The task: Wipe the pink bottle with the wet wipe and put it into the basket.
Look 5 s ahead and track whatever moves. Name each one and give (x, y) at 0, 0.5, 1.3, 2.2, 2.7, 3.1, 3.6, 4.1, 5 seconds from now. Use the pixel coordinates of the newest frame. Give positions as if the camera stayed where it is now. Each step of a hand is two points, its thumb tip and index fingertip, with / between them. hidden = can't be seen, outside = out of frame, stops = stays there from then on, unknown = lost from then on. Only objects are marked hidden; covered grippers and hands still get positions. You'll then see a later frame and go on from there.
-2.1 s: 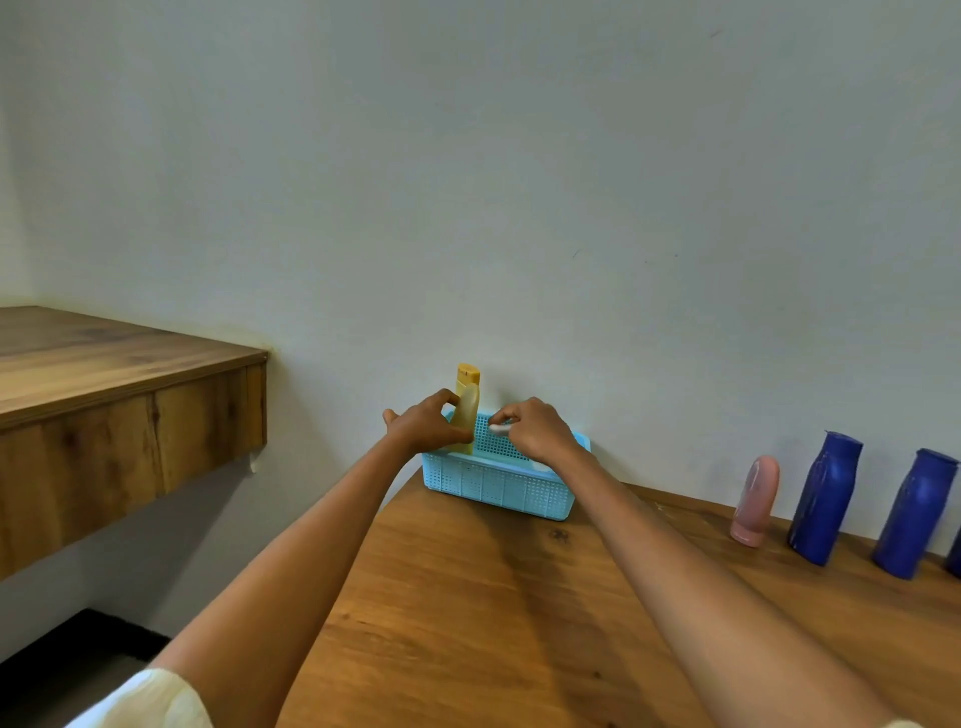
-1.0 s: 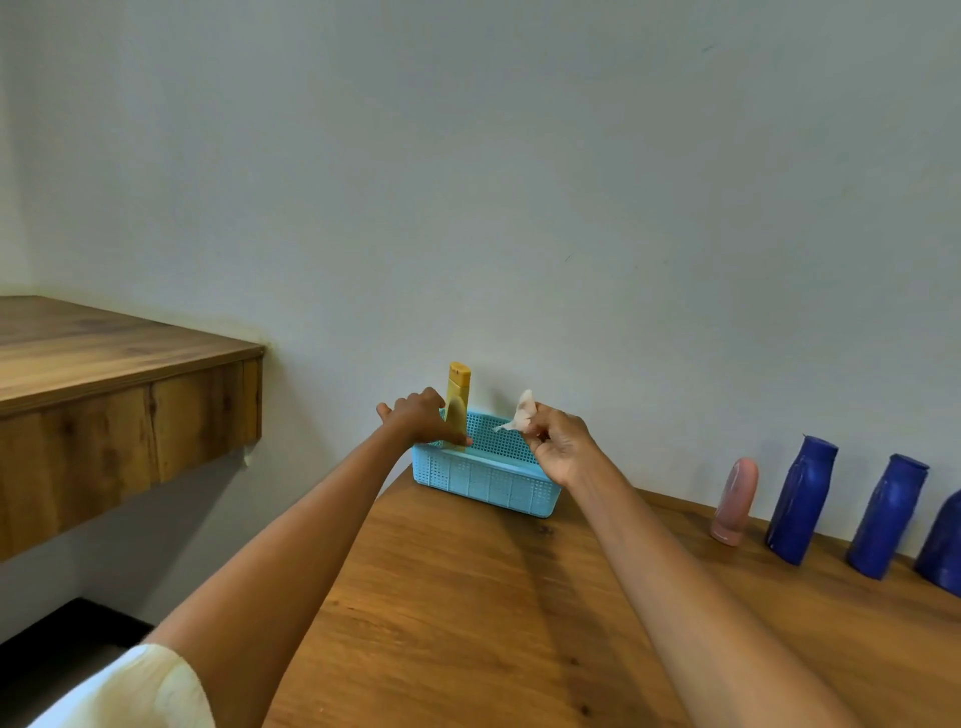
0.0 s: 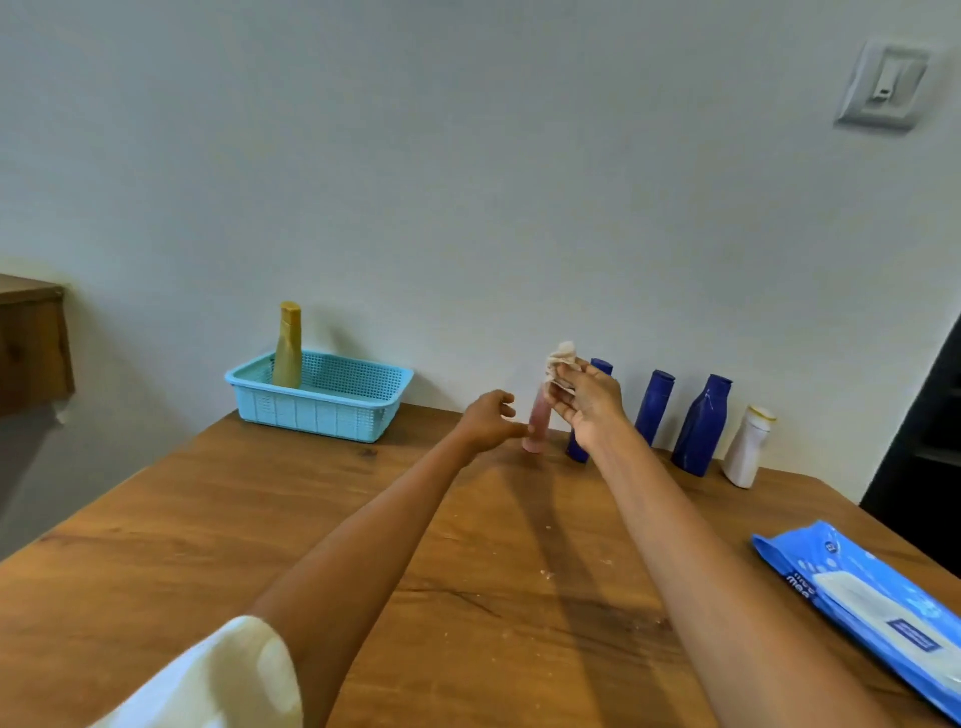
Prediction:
white wet wipe: (560, 365) (582, 374) (492, 303) (446, 319) (448, 258) (447, 312) (430, 332) (423, 302) (442, 347)
pink bottle: (538, 419) (538, 407) (470, 323) (442, 306) (444, 320) (439, 328) (438, 318) (424, 314) (418, 317)
left hand: (533, 429)/(509, 398) (544, 438)/(528, 410) (465, 342)/(492, 346) (439, 327)/(463, 336) (435, 341)/(460, 347) (437, 346)/(457, 352) (431, 347)/(452, 347) (419, 336)/(444, 336) (400, 333)/(433, 339)
right hand: (552, 366)/(556, 359) (576, 371)/(576, 364) (510, 320)/(501, 298) (455, 330)/(446, 313) (472, 256)/(448, 244) (465, 299)/(460, 308) (442, 336)/(428, 328) (443, 326)/(425, 289) (464, 339)/(443, 331)

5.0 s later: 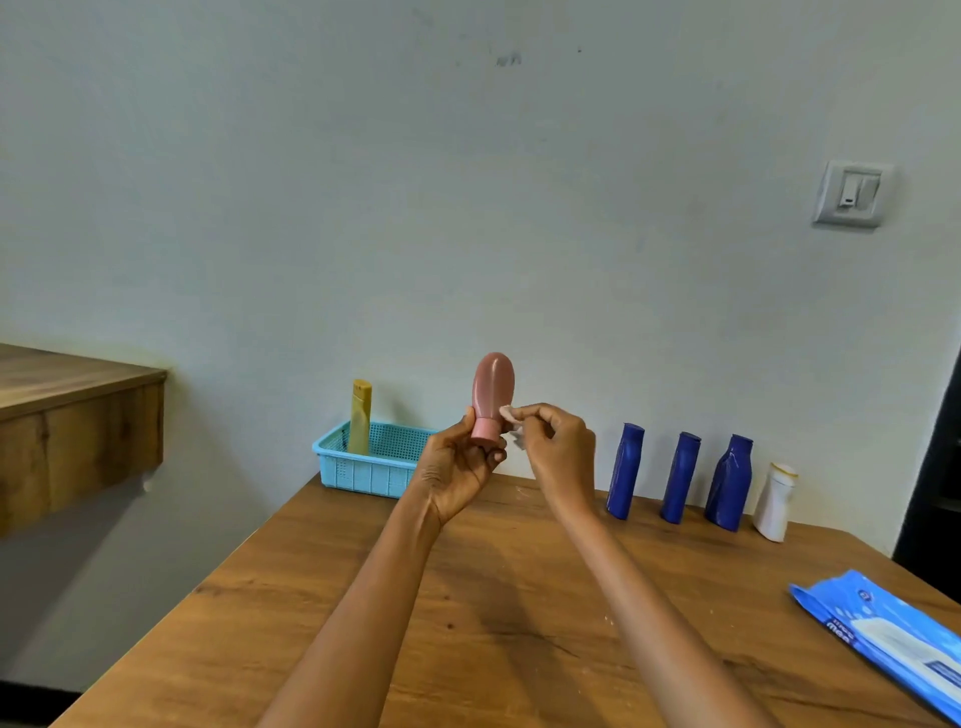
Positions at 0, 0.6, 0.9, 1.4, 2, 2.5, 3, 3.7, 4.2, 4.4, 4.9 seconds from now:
white wet wipe: (512, 420) (502, 404) (526, 393) (551, 403) (561, 403) (546, 401) (564, 405) (606, 378) (552, 419) (601, 381) (531, 440)
pink bottle: (491, 396) (499, 392) (514, 396) (538, 386) (544, 380) (532, 379) (552, 382) (575, 408) (552, 406) (566, 417) (550, 409)
left hand: (478, 410)/(502, 413) (500, 413)/(516, 413) (516, 414)/(520, 413) (542, 421)/(529, 391) (547, 413)/(536, 390) (534, 413)/(520, 393) (546, 420)/(545, 392) (565, 439)/(561, 412) (542, 438)/(539, 413) (556, 445)/(550, 417) (544, 445)/(533, 422)
right hand: (530, 413)/(512, 407) (518, 400)/(507, 394) (533, 400)/(532, 384) (552, 399)/(549, 393) (547, 395)/(551, 391) (541, 398)/(550, 381) (548, 395)/(560, 392) (607, 392)/(613, 364) (568, 408)/(557, 425) (603, 395)/(604, 370) (550, 416)/(548, 442)

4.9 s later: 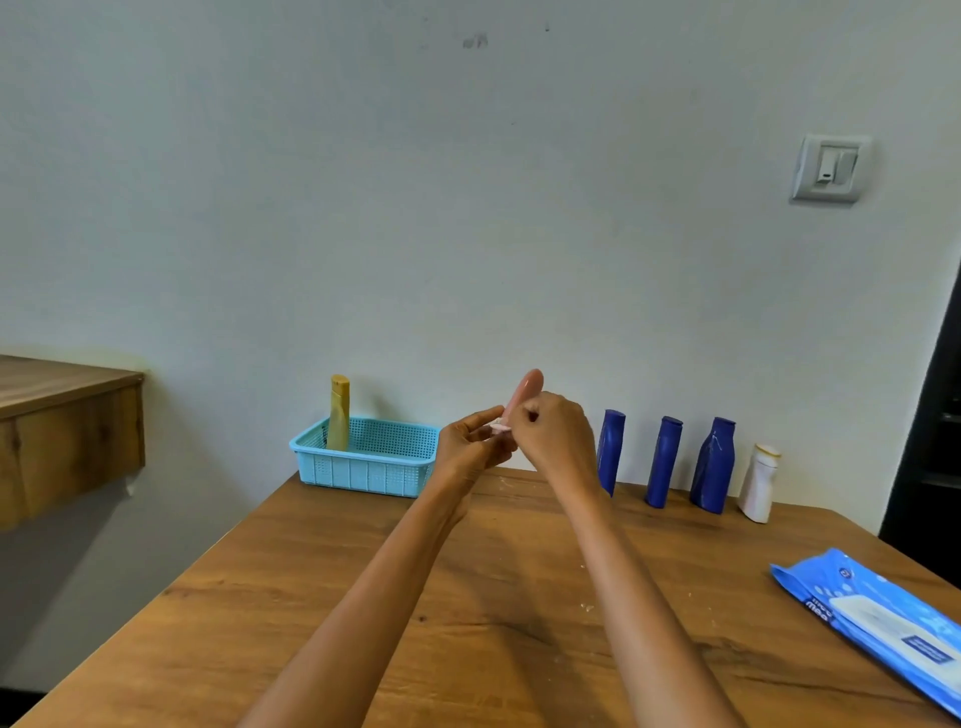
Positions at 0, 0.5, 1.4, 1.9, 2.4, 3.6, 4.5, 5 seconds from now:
white wet wipe: (502, 429) (536, 382) (548, 383) (546, 403) (555, 402) (503, 431) (556, 432) (565, 417)
pink bottle: (522, 398) (523, 414) (535, 417) (521, 406) (519, 401) (465, 393) (523, 431) (538, 447)
left hand: (515, 434)/(506, 411) (520, 436)/(513, 407) (519, 442)/(528, 432) (512, 436)/(522, 429) (504, 426)/(507, 423) (489, 420)/(469, 402) (499, 445)/(502, 422) (508, 463)/(520, 434)
right hand: (521, 404)/(518, 430) (537, 397)/(534, 371) (558, 403)/(549, 369) (553, 410)/(552, 392) (568, 401)/(569, 376) (507, 415)/(496, 423) (565, 397)/(546, 418) (561, 413)/(561, 425)

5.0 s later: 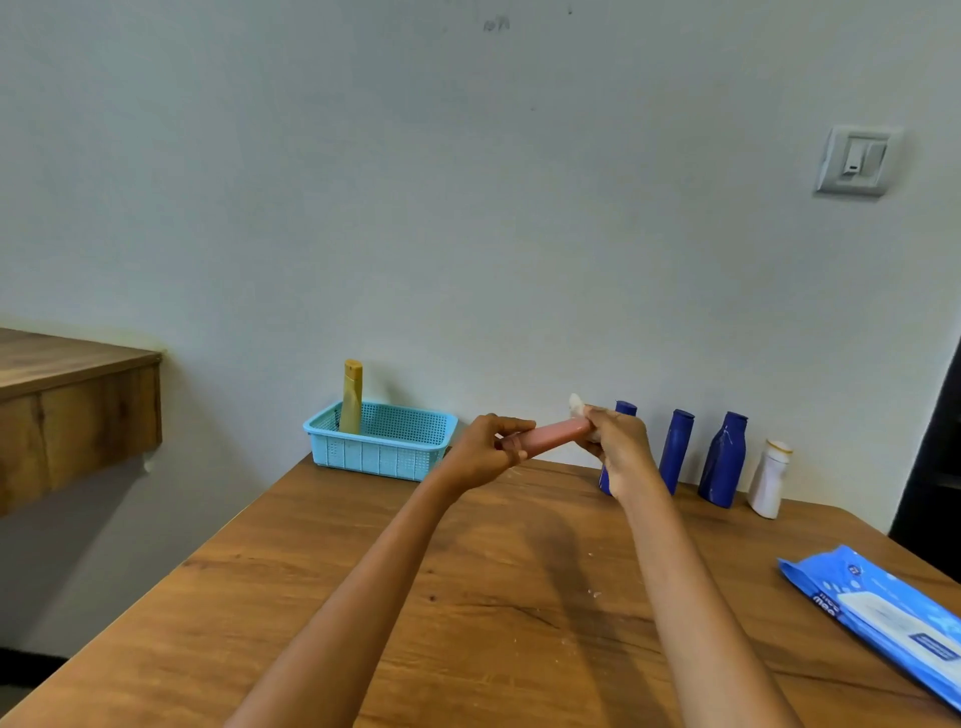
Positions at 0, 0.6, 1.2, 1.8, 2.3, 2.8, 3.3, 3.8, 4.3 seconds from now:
white wet wipe: (578, 407) (512, 400) (518, 404) (510, 451) (530, 402) (575, 385) (513, 418) (544, 407) (542, 425)
pink bottle: (551, 435) (517, 402) (497, 397) (492, 393) (509, 394) (535, 417) (506, 403) (519, 410) (517, 416)
left hand: (521, 451)/(533, 422) (518, 406)/(494, 401) (510, 418)/(511, 424) (508, 425)/(491, 414) (522, 435)/(512, 422) (537, 445)/(530, 441) (513, 433)/(514, 431) (509, 433)/(511, 438) (510, 436)/(511, 440)
right hand: (575, 402)/(574, 414) (523, 400)/(515, 386) (520, 415)/(515, 393) (506, 421)/(498, 430) (511, 406)/(529, 388) (572, 396)/(576, 374) (523, 416)/(517, 426) (542, 422)/(539, 408) (548, 404)/(541, 407)

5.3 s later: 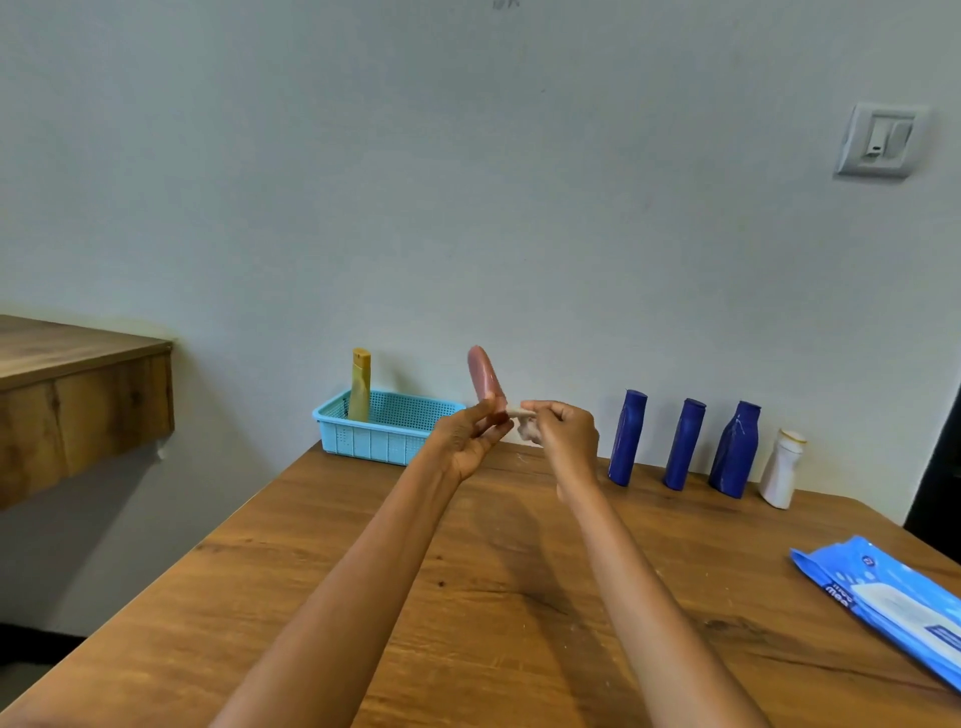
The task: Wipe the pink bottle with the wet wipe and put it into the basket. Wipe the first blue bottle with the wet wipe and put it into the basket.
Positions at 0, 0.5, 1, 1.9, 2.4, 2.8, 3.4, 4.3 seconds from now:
white wet wipe: (526, 425) (517, 441) (503, 442) (450, 534) (450, 534) (450, 534) (450, 534) (496, 498)
pink bottle: (485, 381) (499, 378) (456, 380) (410, 396) (412, 380) (393, 399) stops
left hand: (499, 402)/(500, 409) (509, 413)/(480, 396) (470, 410)/(455, 401) (418, 432)/(400, 411) (358, 372)/(354, 361) (332, 364)/(332, 355) (398, 365)/(402, 350) (471, 437)/(484, 426)
right hand: (542, 411)/(523, 409) (506, 420)/(505, 426) (494, 407)/(488, 427) (418, 405)/(438, 406) (415, 378)/(421, 384) (397, 400)/(402, 406) (452, 384)/(458, 388) (495, 501)/(504, 499)

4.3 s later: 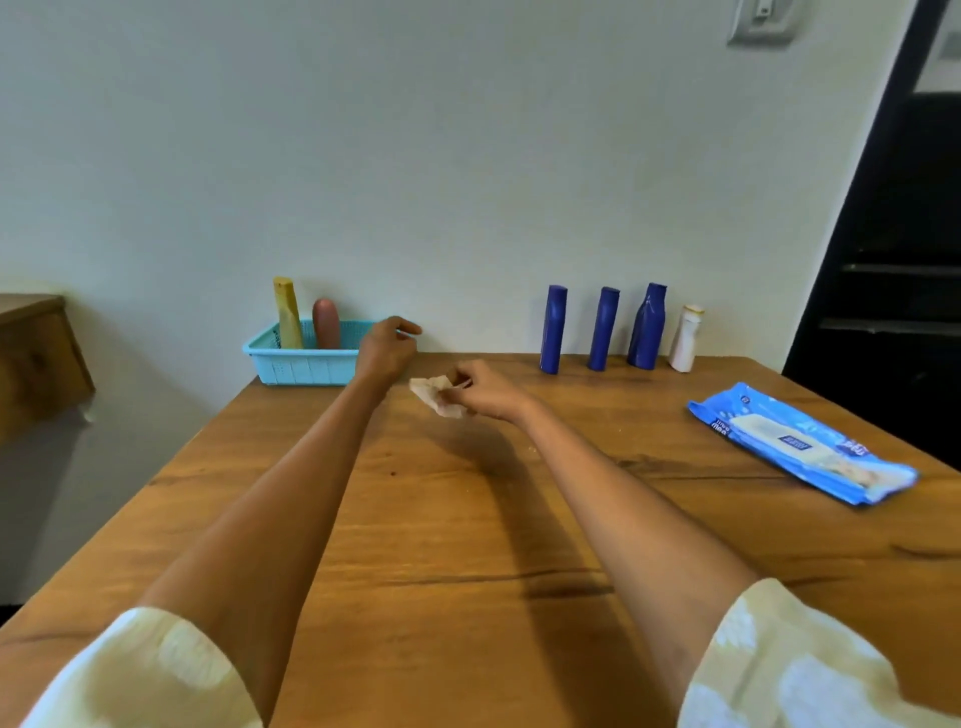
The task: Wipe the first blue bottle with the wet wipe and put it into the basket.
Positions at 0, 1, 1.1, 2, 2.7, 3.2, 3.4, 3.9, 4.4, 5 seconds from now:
white wet wipe: (437, 395) (588, 279) (582, 278) (427, 252) (439, 233) (432, 247) (449, 273) (453, 294) (457, 302) (453, 282)
dark blue bottle: (553, 329) (554, 327) (547, 322) (449, 298) (458, 309) (465, 304) (451, 299) (444, 298) (437, 294) (438, 293)
left hand: (406, 344)/(417, 332) (561, 292)/(554, 290) (549, 288)/(547, 284) (425, 240)/(440, 236) (435, 248)/(452, 250) (432, 250)/(446, 246) (421, 247)/(431, 244) (412, 246)/(424, 243) (399, 247)/(412, 239) (397, 247)/(412, 241)
right hand: (435, 396)/(444, 394) (591, 279)/(590, 271) (591, 274)/(585, 266) (441, 246)/(433, 241) (448, 252)/(440, 227) (442, 251)/(434, 240) (447, 268)/(449, 267) (449, 284)/(451, 288) (459, 285)/(447, 290) (454, 272)/(454, 256)

